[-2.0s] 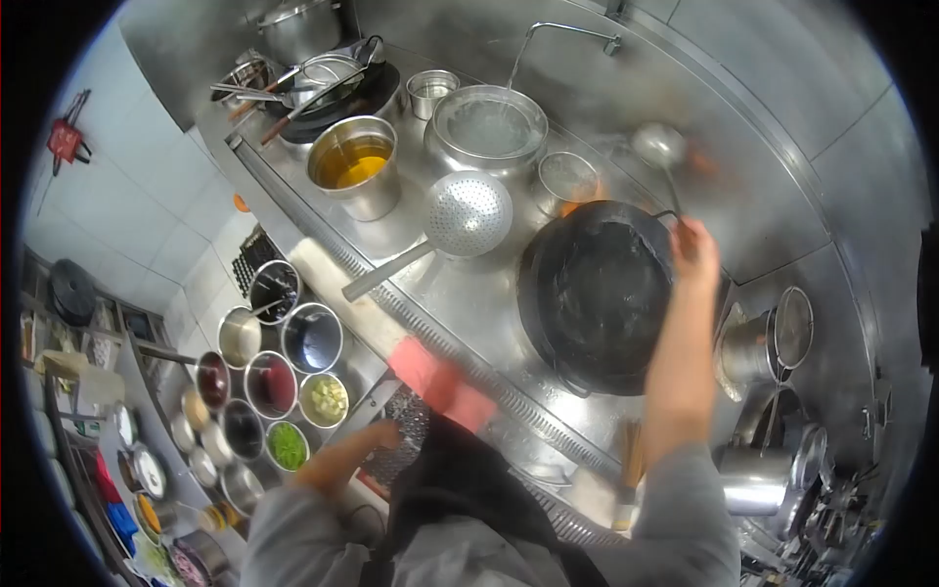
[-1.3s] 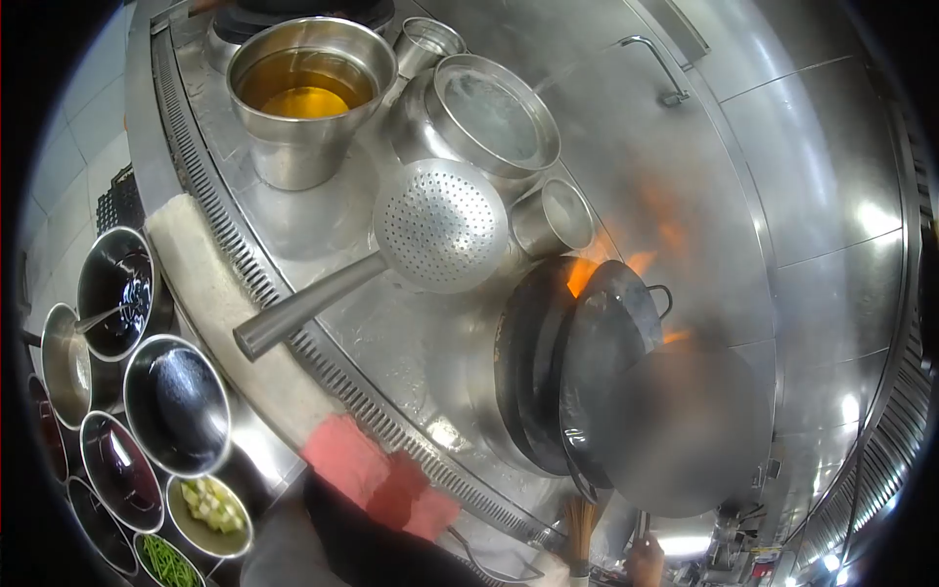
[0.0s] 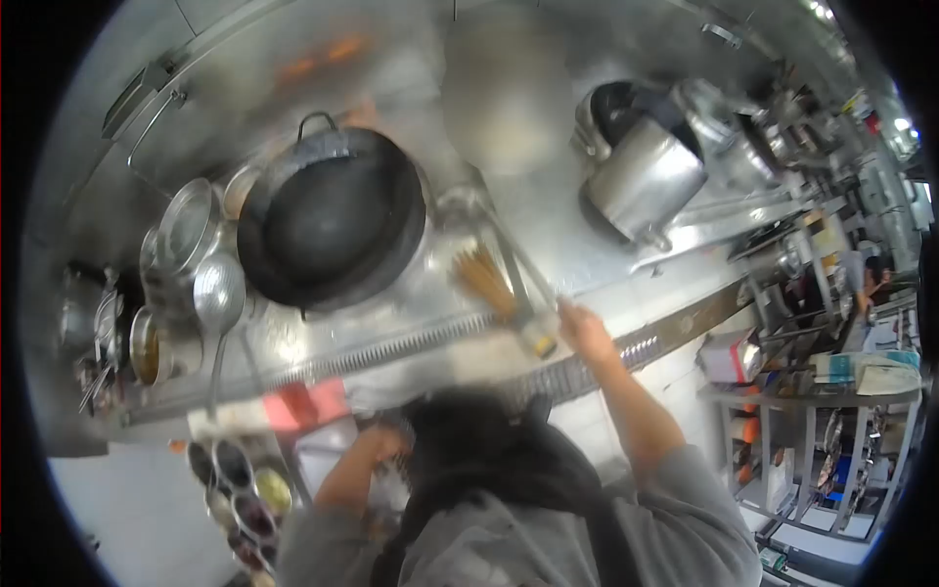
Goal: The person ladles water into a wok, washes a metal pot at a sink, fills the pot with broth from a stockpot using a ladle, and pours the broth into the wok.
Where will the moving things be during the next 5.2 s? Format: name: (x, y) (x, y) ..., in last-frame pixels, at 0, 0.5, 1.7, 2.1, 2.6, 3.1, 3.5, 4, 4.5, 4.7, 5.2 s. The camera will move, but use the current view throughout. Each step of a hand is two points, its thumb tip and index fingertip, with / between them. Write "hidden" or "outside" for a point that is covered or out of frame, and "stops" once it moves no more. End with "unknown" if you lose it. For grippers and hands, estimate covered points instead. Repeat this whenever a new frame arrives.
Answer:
two-handled steel pot: (644, 182) (644, 182) (817, 244) (807, 345) (802, 470) (795, 517) (776, 566) (789, 570) (798, 562) (803, 561) (818, 549)
left hand: (405, 452)/(399, 450) (519, 335)/(493, 304) (817, 229)/(811, 216) (805, 352)/(802, 351) (804, 462)/(802, 464) (799, 510)/(796, 512) (780, 563)/(778, 564) (789, 570)/(788, 570) (798, 561)/(798, 561) (804, 559)/(804, 558) (820, 546)/(821, 543)
right hand: (563, 324)/(561, 297) (532, 362)/(531, 329) (750, 427)/(750, 428) (752, 451)/(750, 456) (782, 493)/(777, 496) (763, 531)/(757, 535) (756, 552)/(750, 555) outside outside outside (799, 579)/(798, 578)

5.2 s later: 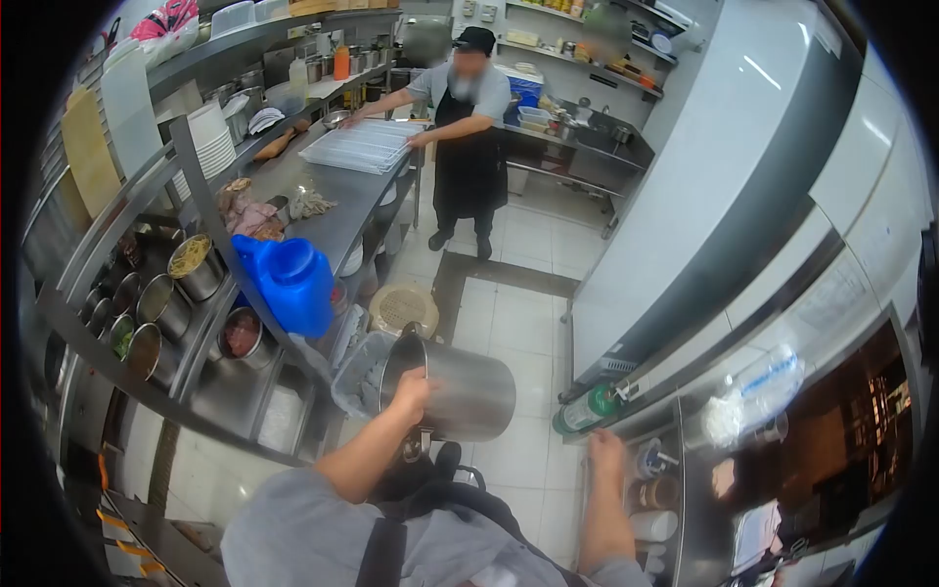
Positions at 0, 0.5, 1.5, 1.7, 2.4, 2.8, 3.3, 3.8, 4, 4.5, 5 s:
two-handled steel pot: (449, 389) (474, 302) (490, 199) (485, 185) (495, 141) (466, 124) (445, 109) (421, 113) (419, 112) (403, 101) (366, 78)
left hand: (442, 382)/(445, 373) (475, 289)/(476, 283) (493, 183)/(490, 182) (487, 171)/(485, 170) (502, 135)/(501, 137) (488, 114)/(484, 115) (414, 114)/(409, 117) (405, 119)/(399, 123) (406, 101)/(400, 106) (385, 79)/(379, 82) (363, 81)/(361, 85)
right hand: (594, 435)/(599, 430) (575, 478)/(578, 481) (560, 211)/(560, 212) (555, 220)/(556, 221) (529, 141)/(529, 145) (479, 106)/(483, 106) (457, 93)/(461, 93) (427, 97)/(431, 96) (427, 96)/(430, 95) (412, 88)/(415, 88) (375, 67)/(377, 67)

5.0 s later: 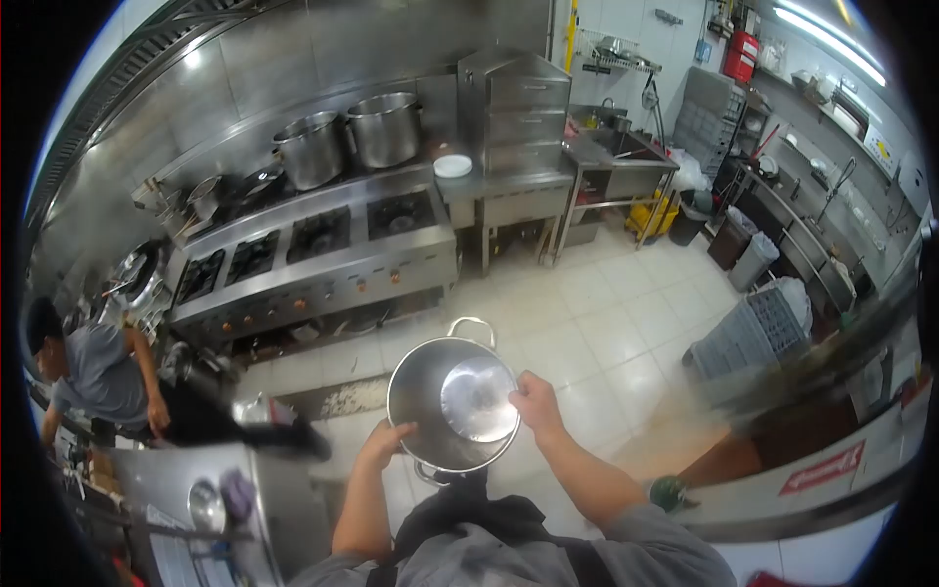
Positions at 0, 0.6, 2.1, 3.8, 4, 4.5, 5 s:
two-handled steel pot: (453, 405) (608, 301) (593, 126) stops
saucepan-shaped metal scoop: hidden hidden hidden hidden (648, 51) (632, 99) (620, 103)
left hand: (416, 425)/(416, 419) (575, 277)/(574, 281) (592, 114)/(591, 119) unknown
right hand: (514, 395)/(523, 396) (646, 291)/(649, 297) (681, 219)/(685, 224) unknown

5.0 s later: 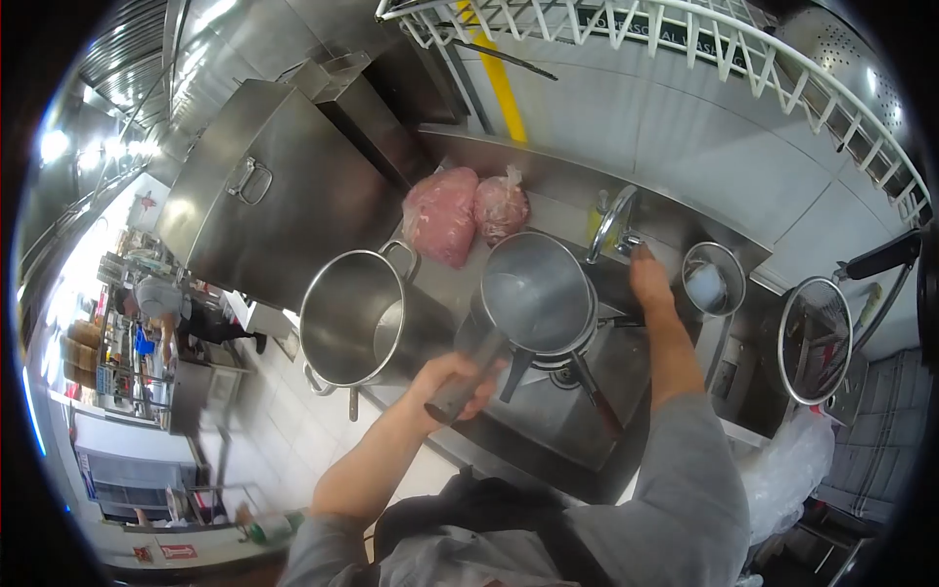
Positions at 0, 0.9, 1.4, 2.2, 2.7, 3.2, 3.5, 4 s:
saucepan-shaped metal scoop: (534, 295) (570, 313) (586, 310) (590, 307) (569, 339) (510, 357) (499, 366) (484, 320)
left hand: (466, 364)/(504, 365) (539, 347)/(549, 352) (532, 362)/(538, 332) (560, 323)/(570, 331) (520, 395)/(521, 379) (460, 444)/(457, 413) (442, 450)/(442, 421) (491, 473)/(467, 434)
right hand: (634, 265)/(635, 254) (626, 479)/(631, 467) (620, 481)/(625, 470) (624, 478)/(627, 467) (640, 440)/(641, 433) (630, 268)/(633, 271) (628, 240)/(630, 249) (527, 425)/(531, 422)

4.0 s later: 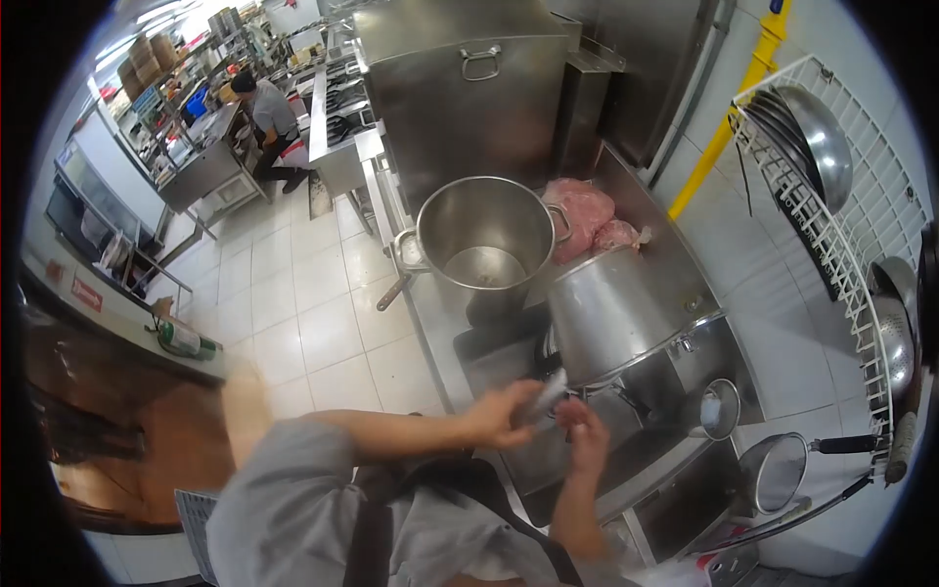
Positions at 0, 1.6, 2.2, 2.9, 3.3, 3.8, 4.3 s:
two-handled steel pot: (486, 244) (226, 279) (219, 363) (239, 201) (259, 121) (327, 76) (350, 67)
saucepan-shaped metal scoop: (624, 316) (306, 201) (256, 162) (300, 116) (355, 6) (404, 22) (403, 29)
left hand: (531, 432)/(541, 388) (200, 282)/(201, 287) (201, 363)/(204, 370) (218, 209)/(216, 214) (236, 125)/(236, 129) (308, 64)/(313, 65) (331, 51)/(335, 53)
right hand: (583, 410)/(582, 411) (306, 249)/(321, 245) (265, 190)/(268, 185) (283, 143)/(289, 142) (343, 36)/(350, 32) (403, 19)/(407, 20) (400, 29)/(404, 30)

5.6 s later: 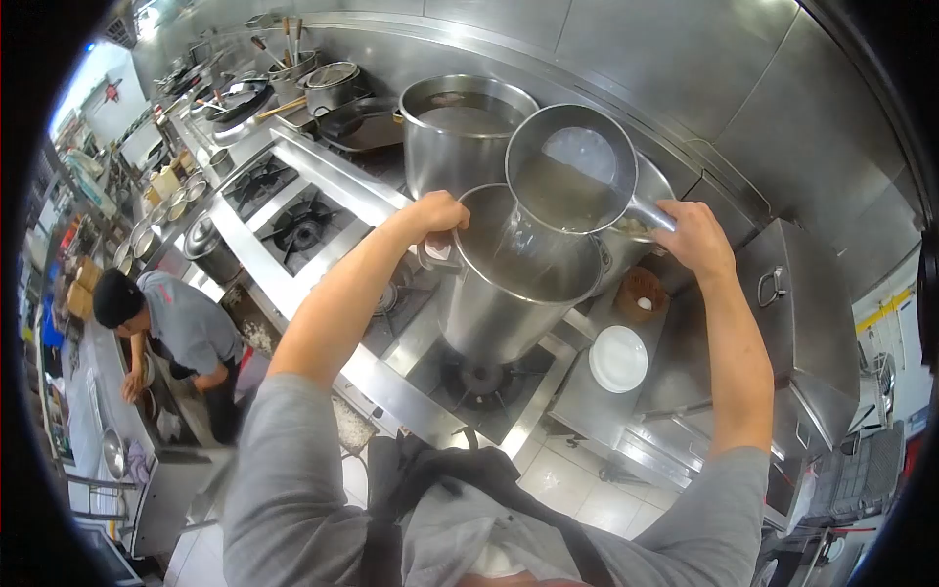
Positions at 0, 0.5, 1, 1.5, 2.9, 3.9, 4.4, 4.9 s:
two-handled steel pot: (516, 273) (459, 286) (404, 234) (393, 206) (401, 187) (400, 203) (404, 230) (397, 245)
saucepan-shaped metal scoop: (572, 170) (475, 189) (418, 166) (475, 72) (466, 100) (466, 109) (441, 141) (419, 177)
left hand: (463, 221)/(456, 233) (399, 253)/(395, 261) (355, 224)/(354, 230) (349, 199)/(351, 209) (361, 175)/(360, 182) (364, 180)/(360, 189) (363, 215)/(362, 221) (354, 230)/(353, 235)
right hand: (662, 236)/(662, 208) (582, 233)/(572, 200) (496, 199)/(483, 170) (517, 108)/(524, 88) (510, 116)/(515, 108) (529, 117)/(529, 98) (514, 150)/(504, 128) (489, 196)/(473, 171)

